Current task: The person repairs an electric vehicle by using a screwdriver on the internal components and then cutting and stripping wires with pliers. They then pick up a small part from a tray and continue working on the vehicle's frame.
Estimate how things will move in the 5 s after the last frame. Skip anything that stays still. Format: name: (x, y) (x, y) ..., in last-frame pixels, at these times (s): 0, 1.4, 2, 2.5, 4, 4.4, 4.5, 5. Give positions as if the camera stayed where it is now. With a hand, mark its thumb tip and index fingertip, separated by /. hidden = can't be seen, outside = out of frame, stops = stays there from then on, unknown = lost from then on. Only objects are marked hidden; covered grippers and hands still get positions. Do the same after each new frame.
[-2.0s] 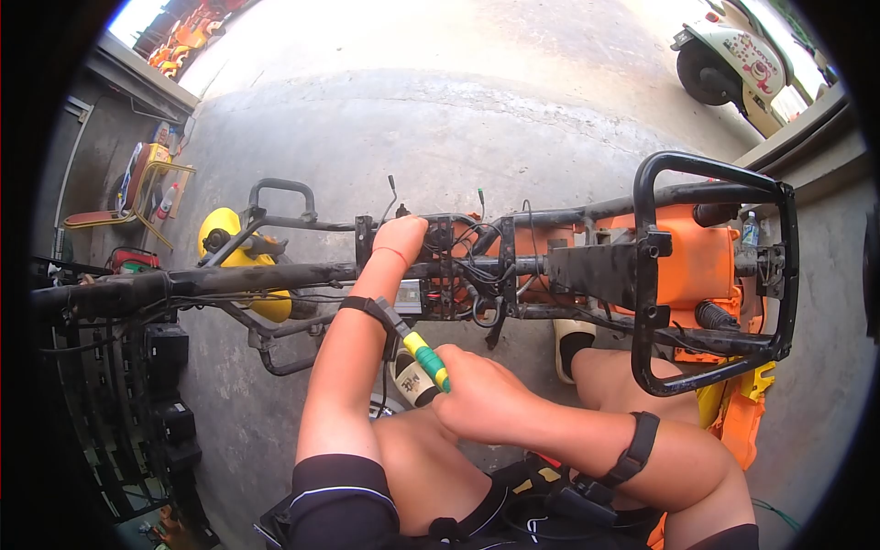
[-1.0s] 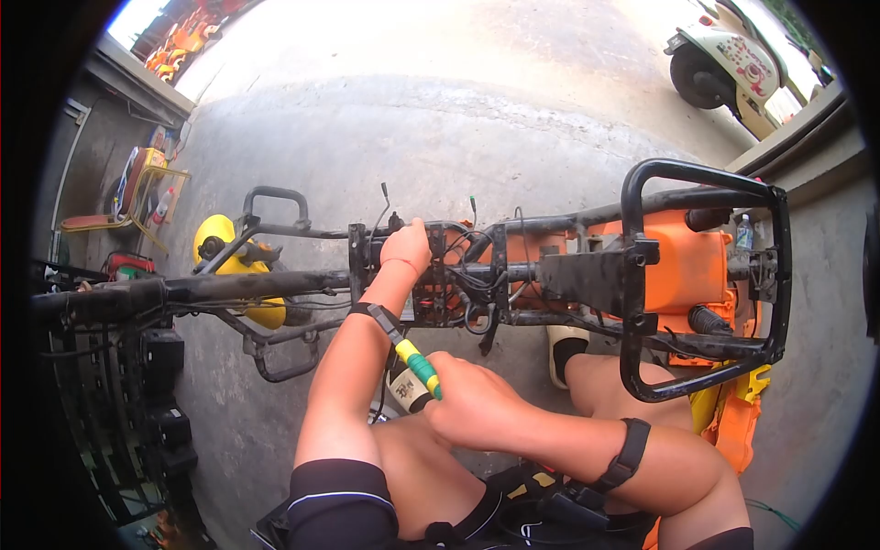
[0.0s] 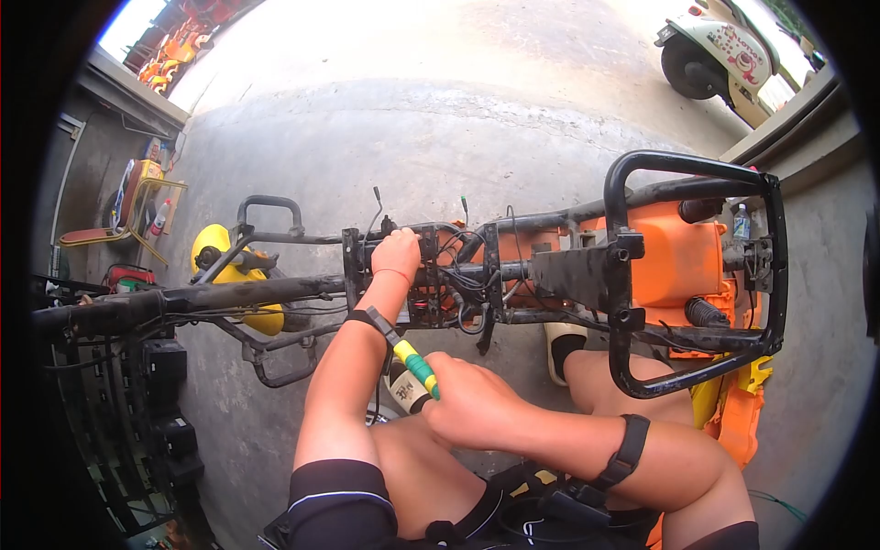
green and yellow pliers: (408, 356) (406, 361) (406, 362) (407, 362) (387, 423) (378, 446) (367, 441) (340, 455)
left hand: (412, 237)/(405, 242) (406, 245)/(402, 245) (406, 248)/(406, 244) (413, 242)/(405, 244) (357, 510)/(353, 512) (334, 527)/(340, 524) (339, 527)/(345, 525) (223, 516)/(245, 512)
right hand: (439, 399)/(441, 386) (435, 406)/(435, 382) (436, 407)/(434, 379) (439, 401)/(438, 387) (409, 456)/(394, 428) (407, 463)/(395, 453) (399, 459)/(388, 448) (344, 461)/(347, 454)

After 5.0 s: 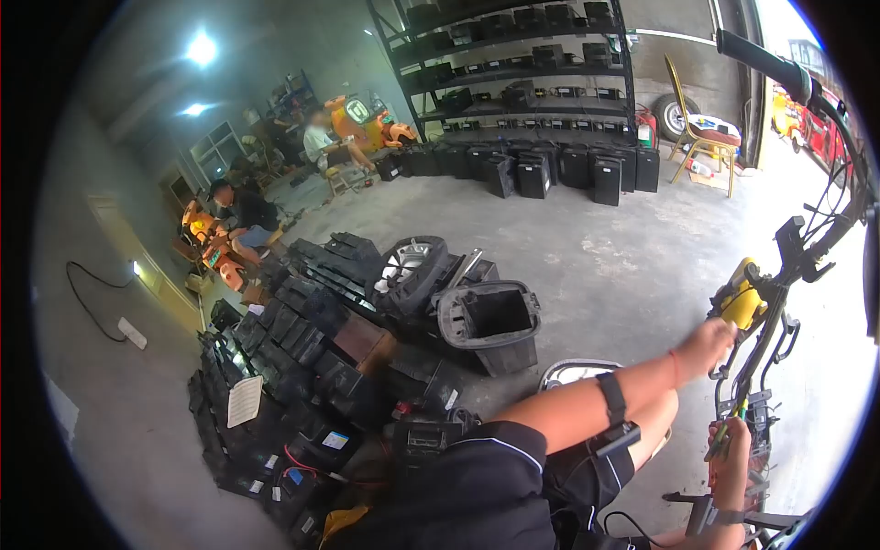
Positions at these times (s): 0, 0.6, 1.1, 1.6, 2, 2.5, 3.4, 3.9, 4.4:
green and yellow pliers: (733, 419) (737, 425) (755, 419) (762, 424) (760, 419) (752, 424) (741, 426) stops
small flat gray part: hidden (725, 400) (758, 390) (758, 390) (752, 393) (748, 392) (759, 388) hidden hidden
left hand: (732, 328)/(727, 347) (725, 395)/(721, 408) (748, 400)/(753, 405) (751, 404)/(751, 412) (744, 404)/(739, 413) (738, 399)/(743, 401) (728, 405)/(734, 407) stops
right hand: (732, 423)/(727, 423) (739, 435)/(739, 403) (757, 429)/(753, 403) (766, 430)/(765, 399) (764, 425)/(760, 396) (759, 426)/(748, 403) (751, 431)/(731, 415) (744, 426)/(727, 412) (743, 430)/(727, 415)

